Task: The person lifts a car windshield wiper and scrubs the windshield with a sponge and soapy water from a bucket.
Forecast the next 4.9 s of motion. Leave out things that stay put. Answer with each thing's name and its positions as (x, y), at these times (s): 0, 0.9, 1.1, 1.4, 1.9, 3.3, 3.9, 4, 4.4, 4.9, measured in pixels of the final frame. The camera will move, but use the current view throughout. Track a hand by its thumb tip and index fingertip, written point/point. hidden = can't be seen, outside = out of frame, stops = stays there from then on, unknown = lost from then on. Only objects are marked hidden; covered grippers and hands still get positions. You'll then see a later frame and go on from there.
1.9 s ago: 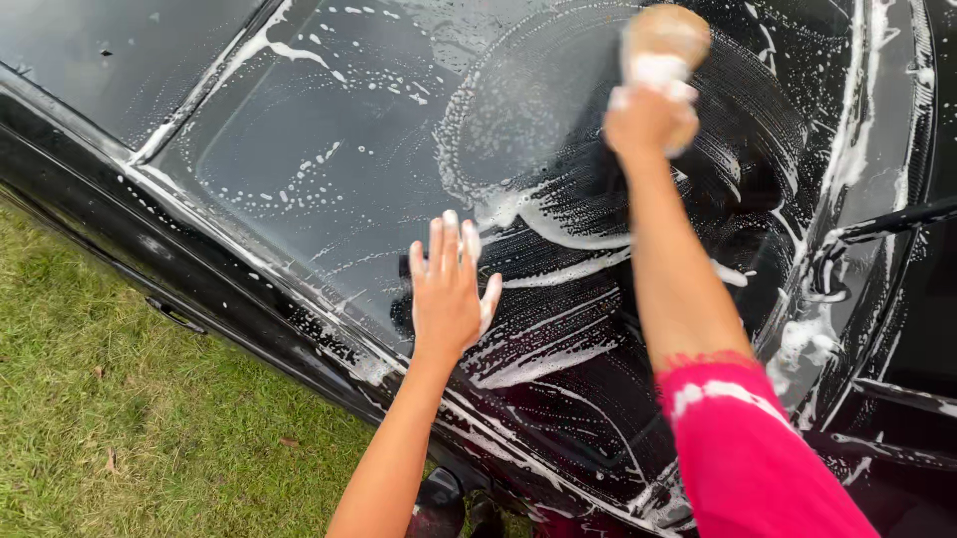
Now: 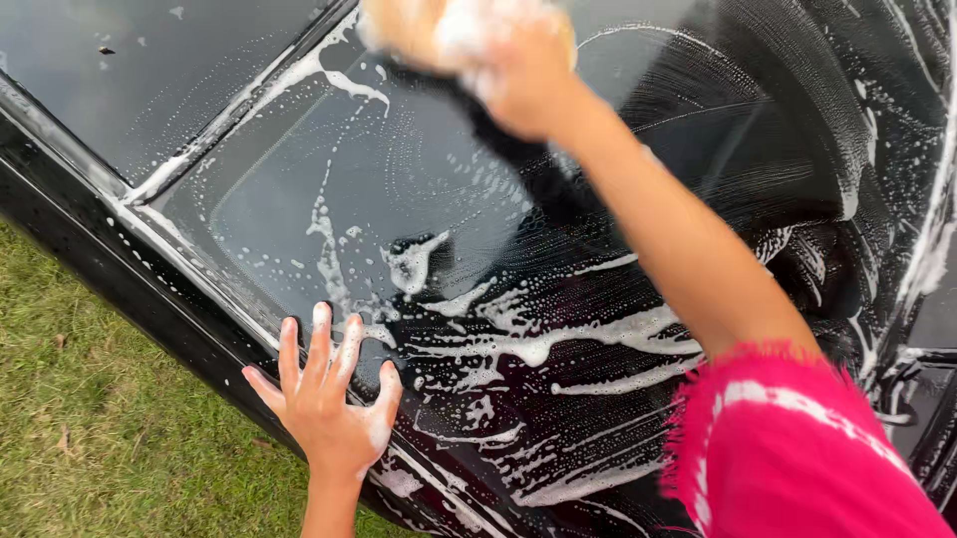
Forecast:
tan soapy sponge: hidden hidden (348, 33) (453, 264) (371, 352) outside outside outside outside outside
left hand: (388, 366)/(361, 323) (388, 363)/(362, 318) (388, 361)/(361, 317) (366, 372)/(332, 332) (368, 408)/(290, 382) outside outside outside outside outside/(529, 524)

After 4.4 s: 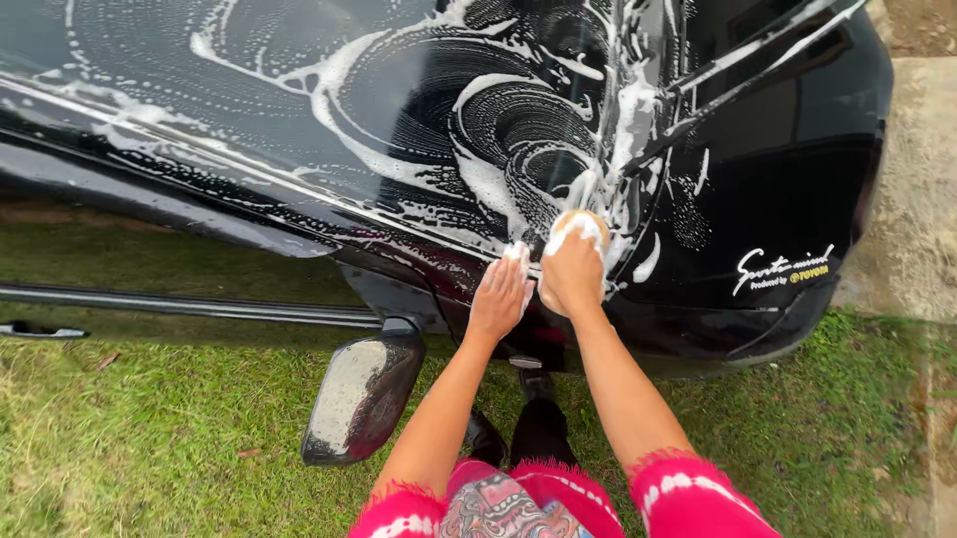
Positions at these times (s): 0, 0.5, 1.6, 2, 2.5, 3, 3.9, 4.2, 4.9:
tan soapy sponge: (576, 247) (535, 242) (567, 247) (592, 246) (675, 141) (580, 226) (479, 20) (417, 165) (607, 145)
left hand: (527, 282)/(518, 257) (448, 250)/(416, 234) (502, 227)/(472, 198) (560, 247)/(542, 218) (625, 239)/(605, 212) (586, 265)/(569, 242) (450, 225)/(411, 194) (435, 230)/(392, 209) (449, 208)/(421, 174)
right hand: (548, 249)/(572, 229) (532, 262)/(527, 237) (559, 259)/(562, 234) (594, 265)/(587, 242) (658, 152)/(667, 132) (589, 250)/(582, 226) (476, 63)/(482, 49) (437, 191)/(429, 164) (584, 152)/(598, 143)

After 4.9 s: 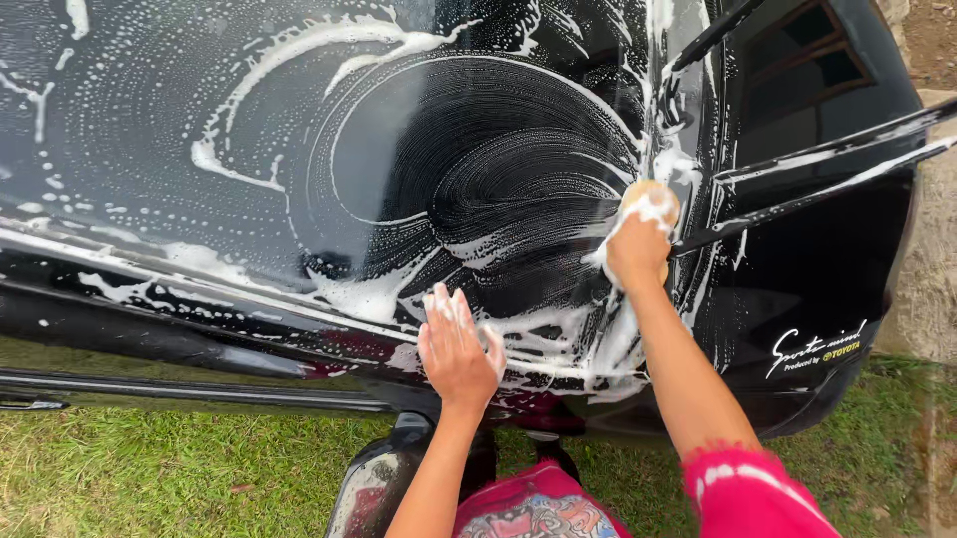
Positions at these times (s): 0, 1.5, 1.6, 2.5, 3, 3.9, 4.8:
tan soapy sponge: (644, 221) hidden outside (780, 337) (874, 334) (747, 305) (921, 182)
left hand: (481, 324)/(452, 290) (383, 324)/(324, 322) (378, 323)/(318, 322) (605, 382)/(586, 337) (696, 366)/(673, 329) (712, 345)/(690, 331) (763, 337)/(741, 336)

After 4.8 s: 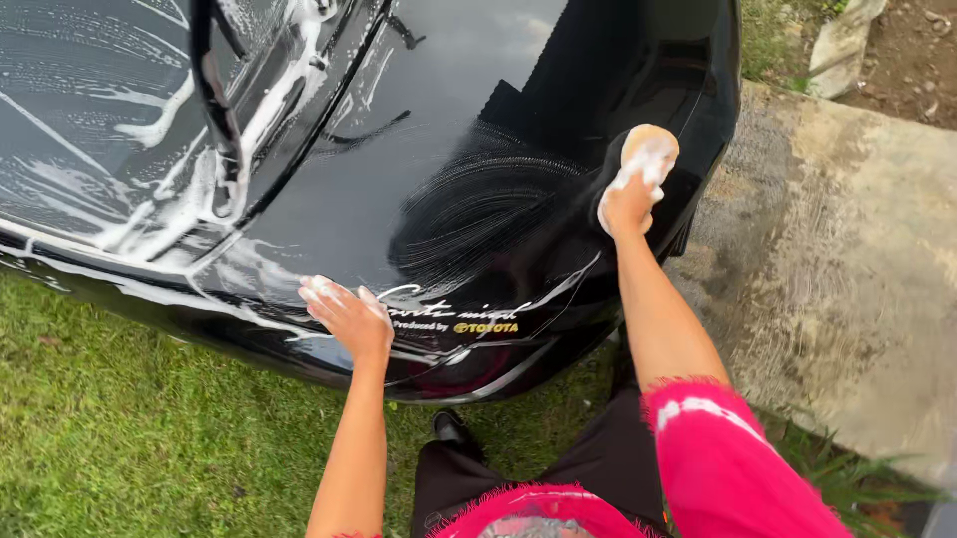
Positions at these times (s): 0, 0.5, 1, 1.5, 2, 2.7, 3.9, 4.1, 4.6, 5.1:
tan soapy sponge: (640, 172) (659, 70) (648, 132) (522, 171) (519, 70) outside outside outside outside outside
left hand: (362, 288)/(318, 277) (534, 240)/(492, 242) (533, 238)/(494, 248) (574, 171)/(531, 184) (555, 112)/(524, 117) (588, 94)/(559, 108) outside outside outside outside
right hand: (620, 183)/(623, 189) (656, 99)/(660, 97) (654, 150)/(644, 142) (532, 179)/(520, 170) (528, 103)/(507, 44) outside outside outside outside outside

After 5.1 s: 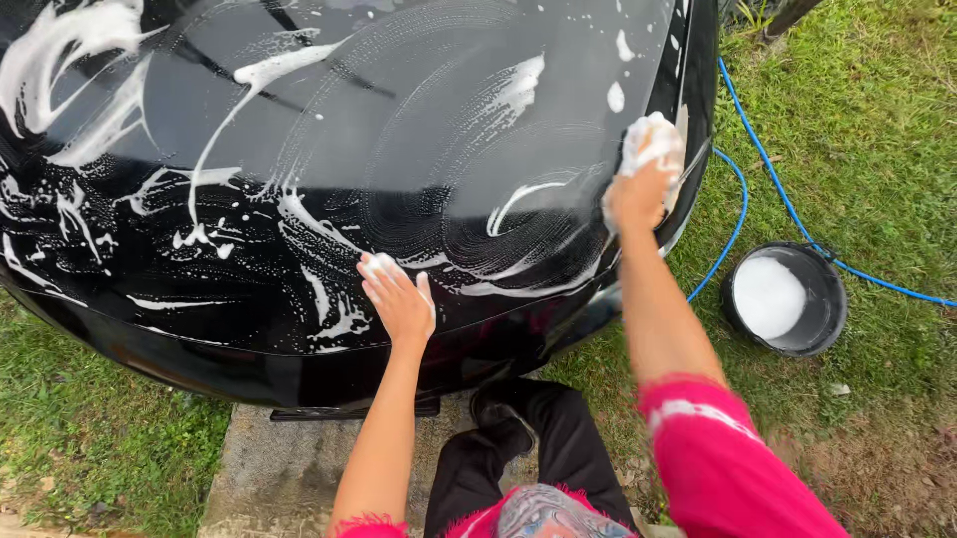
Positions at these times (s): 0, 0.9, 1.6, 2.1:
tan soapy sponge: (648, 164) (595, 131) (642, 131) (650, 130)
left hand: (424, 274)/(380, 257) (623, 167)/(589, 152) (628, 147)/(586, 134) (625, 163)/(588, 165)
right hand: (613, 170)/(639, 163) (625, 111)/(613, 90) (656, 150)/(641, 133) (657, 155)/(660, 140)

